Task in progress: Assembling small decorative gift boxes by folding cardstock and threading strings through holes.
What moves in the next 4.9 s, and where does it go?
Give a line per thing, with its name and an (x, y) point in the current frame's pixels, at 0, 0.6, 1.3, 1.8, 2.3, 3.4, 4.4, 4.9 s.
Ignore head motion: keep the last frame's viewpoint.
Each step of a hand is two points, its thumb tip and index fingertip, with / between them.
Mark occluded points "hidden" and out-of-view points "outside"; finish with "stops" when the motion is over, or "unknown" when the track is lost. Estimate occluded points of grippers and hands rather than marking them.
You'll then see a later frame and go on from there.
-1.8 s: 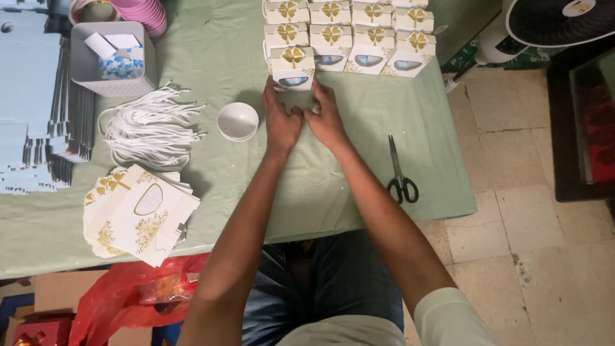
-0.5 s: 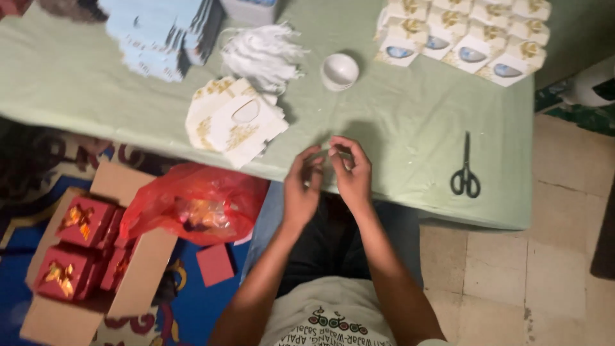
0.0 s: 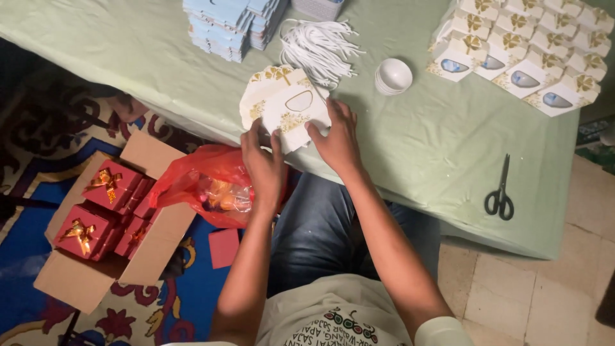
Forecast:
white and gold cardstock gift box with window: (296, 114) (302, 112) (324, 107) (426, 129) (434, 136) (423, 131) (419, 122) (419, 121)
left hand: (273, 132)/(258, 120) (289, 142)/(268, 124) (315, 143)/(285, 111) (414, 157)/(406, 111) (425, 157)/(415, 120) (411, 144)/(404, 144) (409, 143)/(407, 135) (406, 141)/(405, 126)
right hand: (310, 125)/(328, 101) (312, 122)/(330, 102) (346, 125)/(360, 104) (427, 160)/(456, 149) (435, 167)/(468, 153) (427, 163)/(446, 151) (427, 151)/(430, 143) (424, 150)/(428, 134)

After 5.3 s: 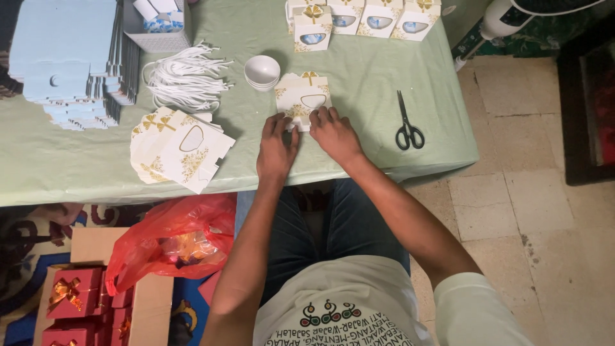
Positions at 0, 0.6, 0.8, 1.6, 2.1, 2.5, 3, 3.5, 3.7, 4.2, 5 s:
white and gold cardstock gift box with window: (303, 101) (302, 103) (300, 107) (304, 110) (302, 108) (303, 106) (299, 105) (307, 105) (307, 106) (308, 118) (309, 133)
left hand: (295, 127)/(290, 119) (297, 127)/(281, 108) (299, 134)/(269, 104) (292, 125)/(279, 108) (291, 126)/(282, 104) (278, 111)/(279, 103) (287, 109)/(278, 102) (303, 120)/(287, 107) (296, 117)/(287, 107) (291, 117)/(302, 120) (286, 113)/(299, 121)
right hand: (315, 125)/(318, 115) (315, 119)/(317, 105) (310, 127)/(306, 115) (321, 129)/(332, 103) (320, 136)/(320, 104) (320, 136)/(323, 103) (323, 143)/(319, 102) (319, 112)/(320, 102) (314, 111)/(318, 100) (313, 120)/(319, 110) (313, 119)/(317, 130)

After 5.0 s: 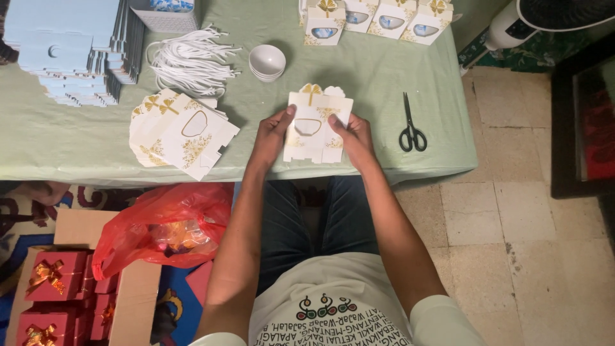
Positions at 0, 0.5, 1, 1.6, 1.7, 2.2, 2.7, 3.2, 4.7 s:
white and gold cardstock gift box with window: (317, 126) (318, 119) (322, 118) (316, 121) (317, 121) (310, 115) (326, 121) (323, 131) (326, 134)
left hand: (296, 104)/(308, 113) (296, 106)/(302, 124) (294, 115)/(301, 119) (296, 112)/(293, 99) (303, 120)/(294, 101) (286, 106)/(287, 96) (297, 130)/(282, 100) (317, 138)/(300, 110) (317, 132)/(307, 134)
right hand: (323, 112)/(326, 123) (340, 105)/(329, 120) (341, 104)/(335, 125) (331, 110)/(330, 96) (330, 107)/(326, 95) (327, 146)/(330, 106) (325, 138)/(343, 107) (329, 141)/(336, 124) (333, 133)/(344, 138)

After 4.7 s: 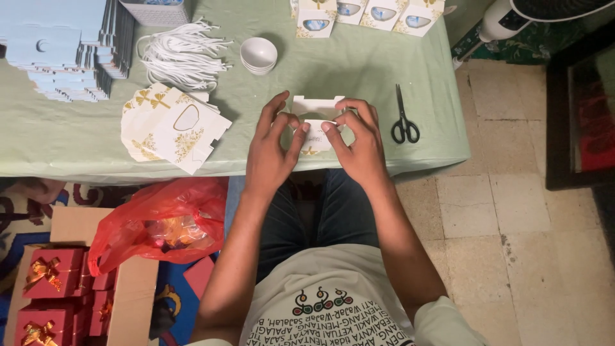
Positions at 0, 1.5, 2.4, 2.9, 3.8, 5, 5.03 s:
white and gold cardstock gift box with window: (316, 126) (313, 165) (309, 162) (313, 166) (309, 167) (314, 175) (314, 175)
left hand: (307, 124)/(297, 126) (319, 185)/(312, 162) (311, 187)/(306, 156) (312, 194)/(312, 161) (309, 190)/(306, 154) (315, 194)/(313, 156) (316, 194)/(314, 156)
right hand: (323, 125)/(335, 130) (320, 164)/(316, 162) (316, 173)/(307, 166) (312, 183)/(317, 154) (319, 168)/(318, 156) (328, 158)/(334, 165) (328, 158)/(331, 162)

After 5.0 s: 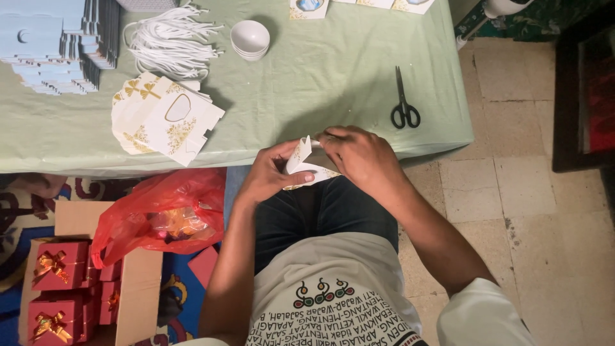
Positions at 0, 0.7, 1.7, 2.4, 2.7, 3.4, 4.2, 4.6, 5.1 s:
white and gold cardstock gift box with window: (310, 163) (307, 171) (316, 168) (313, 148) (311, 146) (315, 142) (315, 134) (316, 132) (313, 129)
left hand: (313, 183)/(310, 144) (313, 182)/(310, 148) (306, 186)/(303, 147) (310, 170)/(296, 128) (304, 163)/(292, 123) (291, 133)/(300, 112) (297, 114)/(299, 114) (301, 111)/(301, 113) (303, 121)/(296, 116)
right hand: (323, 146)/(327, 150) (321, 164)/(306, 151) (330, 145)/(324, 148) (322, 154)/(322, 146) (324, 155)/(316, 152) (338, 149)/(324, 148) (336, 124)/(332, 113) (336, 117)/(332, 116) (329, 120)/(322, 112)

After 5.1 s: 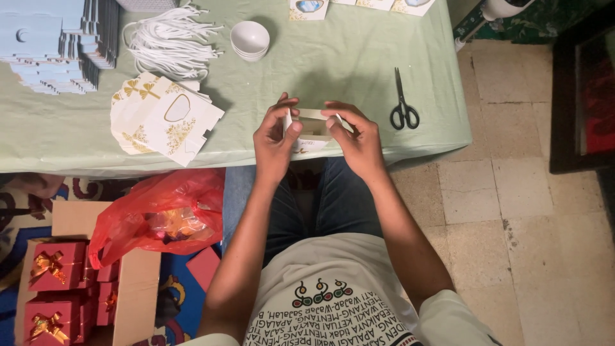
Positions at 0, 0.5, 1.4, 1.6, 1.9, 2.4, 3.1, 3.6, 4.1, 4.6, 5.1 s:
left hand: (302, 121)/(296, 117) (295, 120)/(293, 108) (297, 123)/(294, 123) (297, 131)/(287, 117) (301, 133)/(292, 118) (301, 132)/(299, 122) (299, 130)/(298, 121) (300, 133)/(298, 119) (302, 135)/(299, 120) (297, 130)/(301, 128) (301, 134)/(299, 117)
right hand: (329, 121)/(322, 112) (324, 120)/(322, 111) (318, 117)/(323, 113) (323, 114)/(326, 112) (306, 127)/(314, 117) (312, 124)/(313, 115) (312, 123)/(314, 111) (311, 117)/(312, 112) (311, 113)/(312, 111) stops

